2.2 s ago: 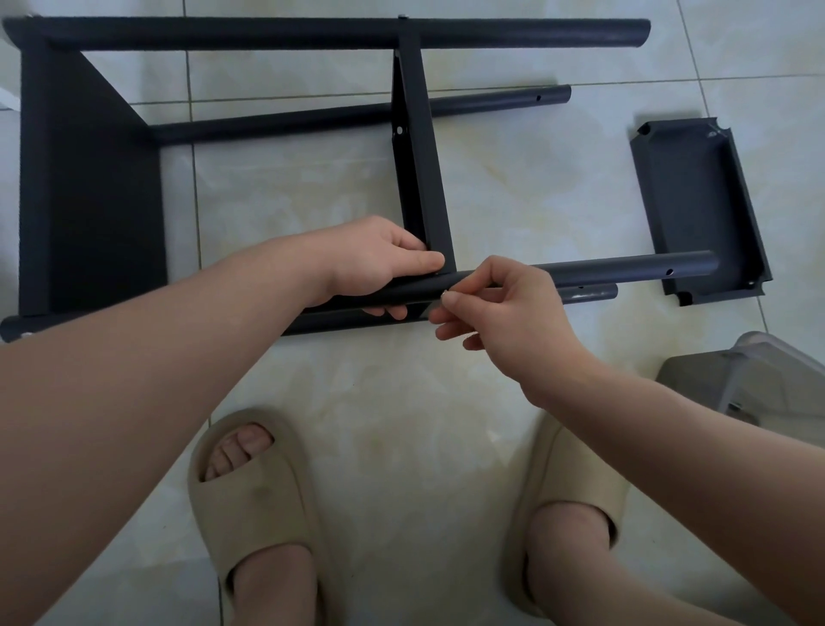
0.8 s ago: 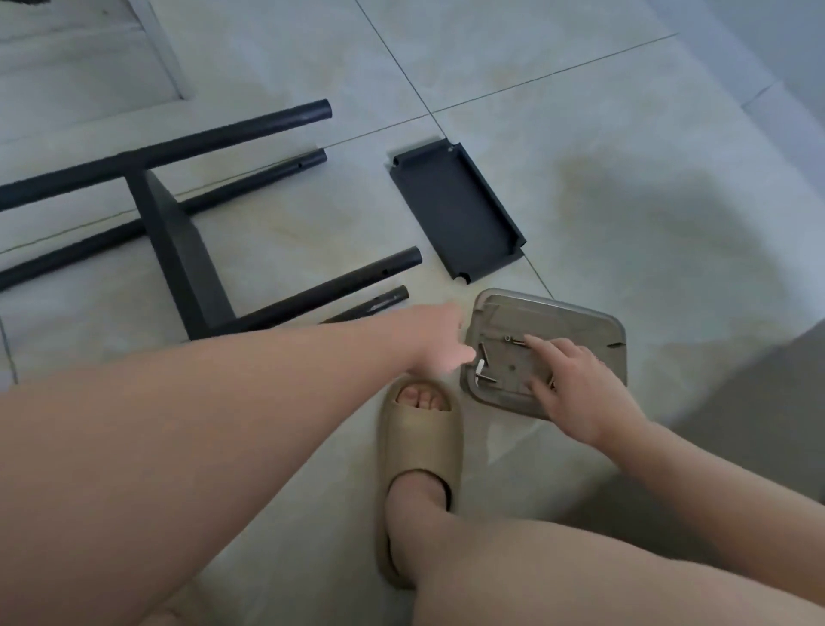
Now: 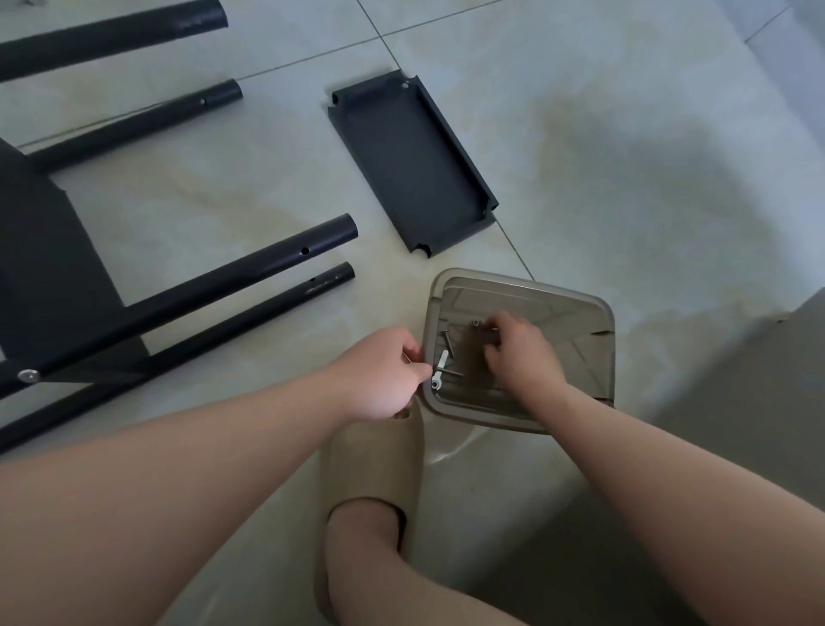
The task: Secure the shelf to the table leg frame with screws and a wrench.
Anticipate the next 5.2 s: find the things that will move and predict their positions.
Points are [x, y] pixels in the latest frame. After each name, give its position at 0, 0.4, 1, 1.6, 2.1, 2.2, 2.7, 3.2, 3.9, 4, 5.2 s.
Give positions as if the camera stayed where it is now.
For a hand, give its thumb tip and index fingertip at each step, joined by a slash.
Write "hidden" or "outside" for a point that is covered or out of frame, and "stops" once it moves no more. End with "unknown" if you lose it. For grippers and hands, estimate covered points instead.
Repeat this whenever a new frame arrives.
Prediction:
black metal table frame with shelves: [45, 265] [45, 265] [45, 265] [45, 265] outside [3, 221] [27, 225] [54, 256] [45, 254] stops
silver screw: [28, 376] [28, 376] [28, 376] [28, 376] [26, 375] [36, 372] [19, 378] [31, 425] stops
left hand: [426, 364]/[424, 366] [425, 364]/[421, 367] [366, 293]/[381, 333] outside outside outside/[21, 318] [38, 354]/[50, 347] [55, 396]/[90, 382] [58, 397]/[74, 388] [56, 400]/[67, 391] [59, 392]/[74, 395]
right hand: [493, 347]/[488, 328] [478, 332]/[480, 330] [446, 317]/[449, 309] outside [23, 381]/[50, 341] [38, 380]/[54, 338] [13, 385]/outside [19, 435]/outside [20, 430]/outside stops

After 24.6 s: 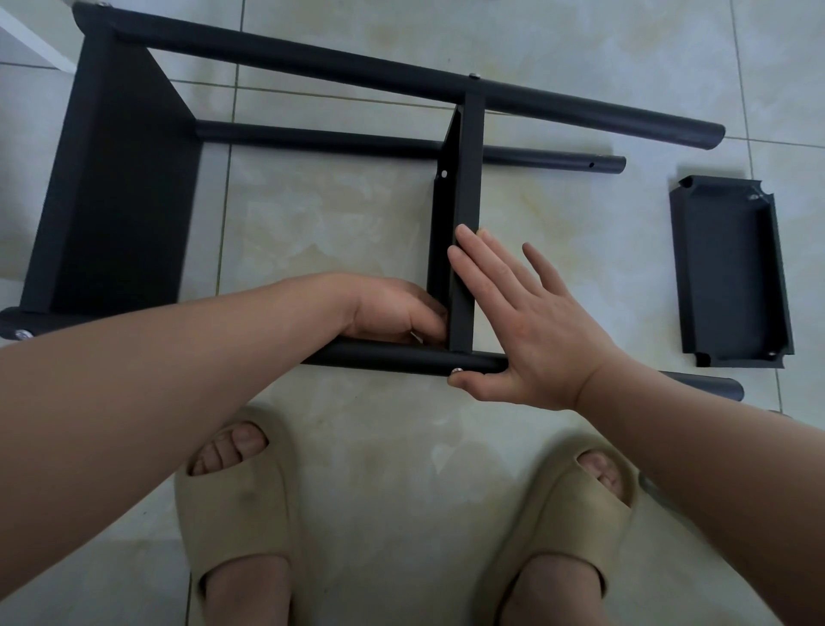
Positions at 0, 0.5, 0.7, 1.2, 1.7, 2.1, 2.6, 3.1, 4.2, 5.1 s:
black metal table frame with shelves: [460, 216] [460, 216] [460, 217] [460, 217] [460, 216] [460, 215] [460, 216] [460, 217] [465, 223] [542, 277]
silver screw: [456, 370] [455, 371] [456, 372] [456, 371] [457, 371] [457, 370] [456, 370] [457, 371] [457, 364] [600, 59]
left hand: [442, 344]/[450, 352] [440, 343]/[454, 341] [449, 339]/[460, 349] [437, 344]/[448, 343] [439, 345]/[450, 344] [440, 344]/[450, 340] [441, 344]/[451, 345] [444, 340]/[461, 344] [398, 380]/[392, 365] [466, 123]/[448, 113]
right hand: [449, 371]/[459, 249] [448, 370]/[458, 248] [448, 371]/[458, 249] [448, 371]/[458, 249] [448, 371]/[457, 249] [448, 370]/[458, 248] [448, 371]/[457, 249] [448, 371]/[457, 249] [452, 374]/[459, 243] [721, 138]/[710, 58]

